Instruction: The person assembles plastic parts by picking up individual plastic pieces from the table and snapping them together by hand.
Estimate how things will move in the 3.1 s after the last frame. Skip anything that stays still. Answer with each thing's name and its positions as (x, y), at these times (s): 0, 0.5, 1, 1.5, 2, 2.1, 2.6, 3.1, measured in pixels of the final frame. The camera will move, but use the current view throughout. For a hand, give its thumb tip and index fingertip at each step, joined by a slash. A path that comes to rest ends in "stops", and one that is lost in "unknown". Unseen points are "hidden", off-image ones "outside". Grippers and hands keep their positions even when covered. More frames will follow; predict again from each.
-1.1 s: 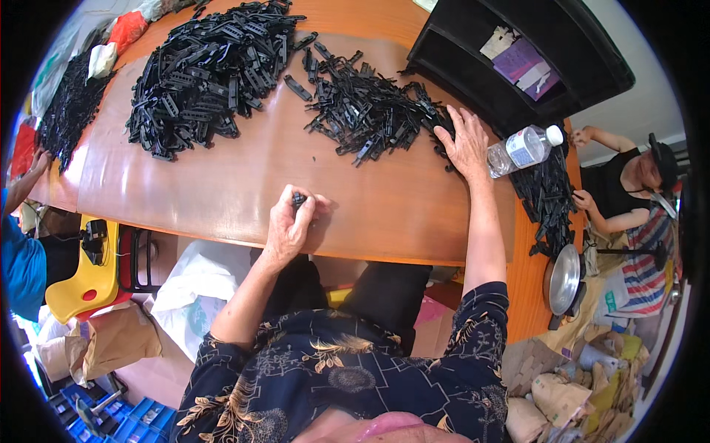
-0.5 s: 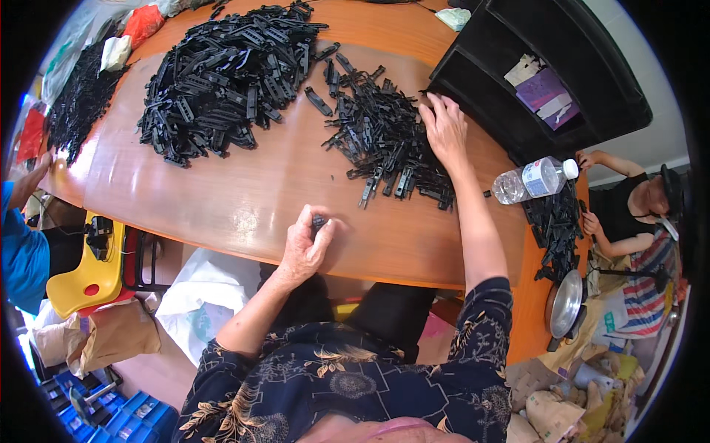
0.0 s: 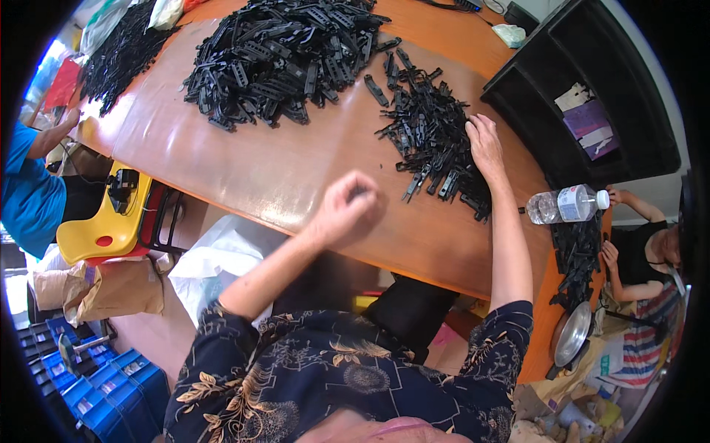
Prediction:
handful of small black plastic clips: (356, 194) (371, 77) (348, 100) (357, 178) (374, 194) (367, 193) (336, 214) (241, 277)
flat black plastic strip: (376, 91) (379, 99) (387, 117) (383, 183) (399, 194) (395, 199) (366, 229) hidden
narrow black plastic piece: hidden (474, 159) (476, 155) (395, 188) (401, 200) (402, 203) (374, 236) hidden
left hand: (372, 188)/(373, 186) (378, 85)/(366, 79) (374, 98)/(369, 96) (387, 181)/(384, 168) (398, 195)/(398, 179) (387, 194)/(389, 179) (351, 221)/(359, 204) (255, 272)/(253, 259)
right hand: (470, 127)/(471, 118) (471, 161)/(470, 150) (479, 158)/(477, 148) (396, 193)/(395, 184) (397, 202)/(400, 196) (390, 210)/(403, 199) (352, 236)/(369, 225) (367, 238)/(383, 220)

